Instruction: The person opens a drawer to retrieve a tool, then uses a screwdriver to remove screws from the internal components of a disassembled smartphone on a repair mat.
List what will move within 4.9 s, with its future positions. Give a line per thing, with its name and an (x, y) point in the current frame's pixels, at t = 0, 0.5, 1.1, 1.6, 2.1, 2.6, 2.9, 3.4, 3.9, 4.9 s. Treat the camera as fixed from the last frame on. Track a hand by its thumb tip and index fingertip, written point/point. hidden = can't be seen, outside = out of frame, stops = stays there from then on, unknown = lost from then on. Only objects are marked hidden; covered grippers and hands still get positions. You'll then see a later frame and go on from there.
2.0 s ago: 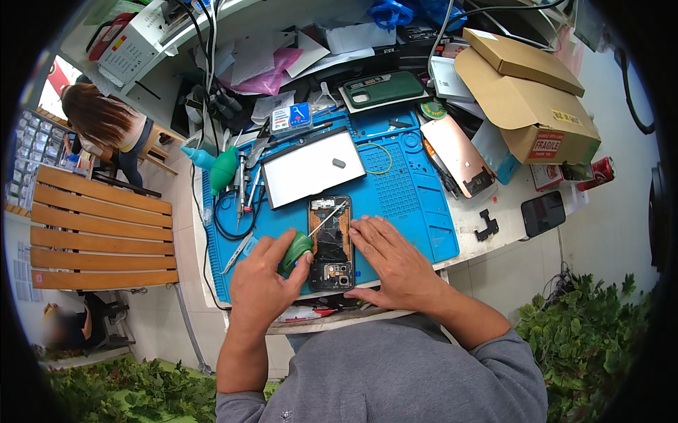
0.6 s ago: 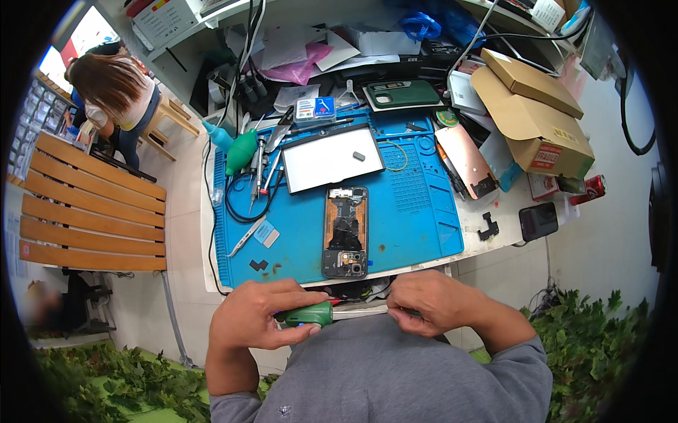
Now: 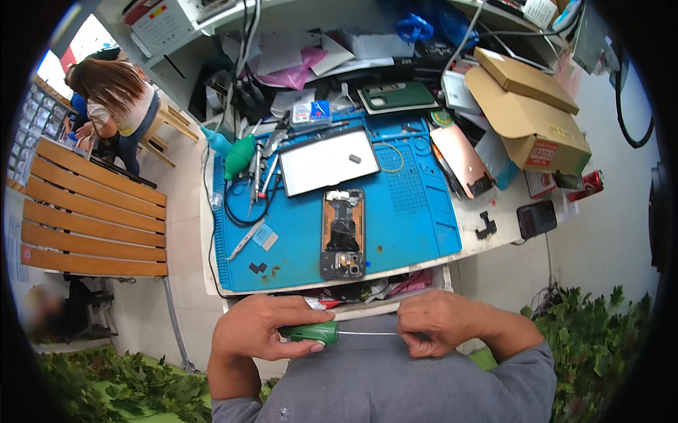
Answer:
green-handled screwdriver: (322, 333) (282, 313) (266, 312) (265, 317) (261, 312) (264, 301) (266, 298) (264, 284) (267, 283) (256, 274)
disassembled smartphone: (343, 234) (343, 234) (343, 234) (345, 238) (356, 233) (359, 230) (361, 232) (362, 237) stops
left hand: (317, 349)/(331, 318) (283, 329)/(287, 299) (272, 327)/(269, 296) (271, 328)/(266, 301) (265, 325)/(260, 298) (270, 310)/(262, 285) (272, 308)/(264, 282) (271, 294)/(260, 269) (275, 292)/(263, 269) (259, 284)/(250, 260)
right hand: (408, 339)/(413, 333) (412, 304)/(417, 302) (414, 278)/(404, 269) (373, 229)/(332, 217) (382, 244)/(372, 209) (401, 246)/(383, 194) (401, 244)/(387, 198) (400, 254)/(390, 209) (400, 254)/(391, 210) (364, 283)/(333, 237)

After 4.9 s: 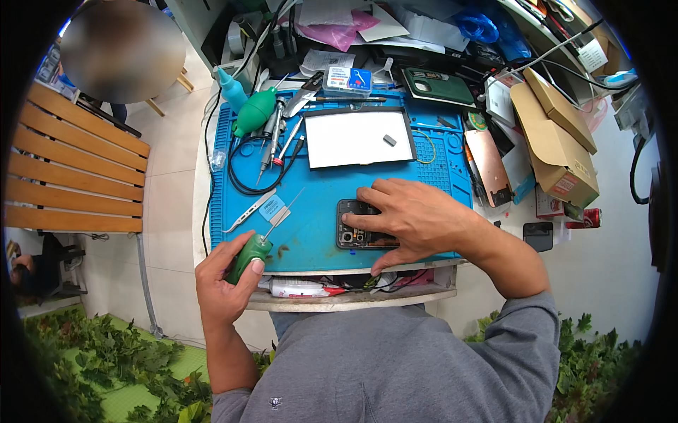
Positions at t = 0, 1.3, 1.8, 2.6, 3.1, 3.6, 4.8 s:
green-handled screwdriver: (255, 251) (232, 253) (236, 255) (238, 256) (233, 251) (217, 247) (211, 252)
white tray with black rim: (359, 137) (351, 137) (364, 145) (443, 103) (476, 103) (455, 108) (413, 110)
left hand: (258, 262)/(249, 233) (225, 260)/(234, 232) (227, 262)/(238, 236) (228, 267)/(240, 238) (222, 261)/(233, 232) (204, 248)/(215, 224) (198, 254)/(210, 224)
right hand: (376, 273)/(350, 219) (391, 189)/(391, 182) (409, 200)/(407, 187) (492, 159)/(495, 152) (516, 167)/(519, 158) (485, 151)/(486, 145) (450, 144)/(451, 138)

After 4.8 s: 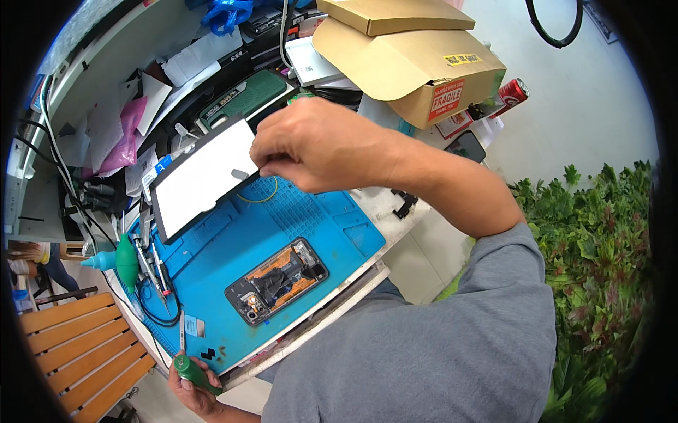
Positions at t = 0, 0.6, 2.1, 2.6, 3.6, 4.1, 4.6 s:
green-handled screwdriver: (191, 370) (200, 365) (194, 349) (194, 345) (267, 367) (294, 330) hidden
white tray with black rim: (206, 178) (221, 178) (202, 202) stops
white desk drawer: (305, 329) (305, 329) (305, 329) (289, 329) (302, 325) (302, 344) (298, 342)
left hand: (181, 380)/(176, 348) (199, 382)/(193, 347) (198, 365)/(182, 331) (197, 360)/(181, 329) (277, 382)/(259, 353) (293, 342)/(271, 339) (131, 153)/(118, 132)
right hand: (268, 170)/(265, 163) (309, 173)/(307, 165) (340, 249)/(339, 244) (329, 332)/(319, 323) (337, 339)/(327, 337) (345, 345)/(341, 340) (179, 134)/(179, 128)

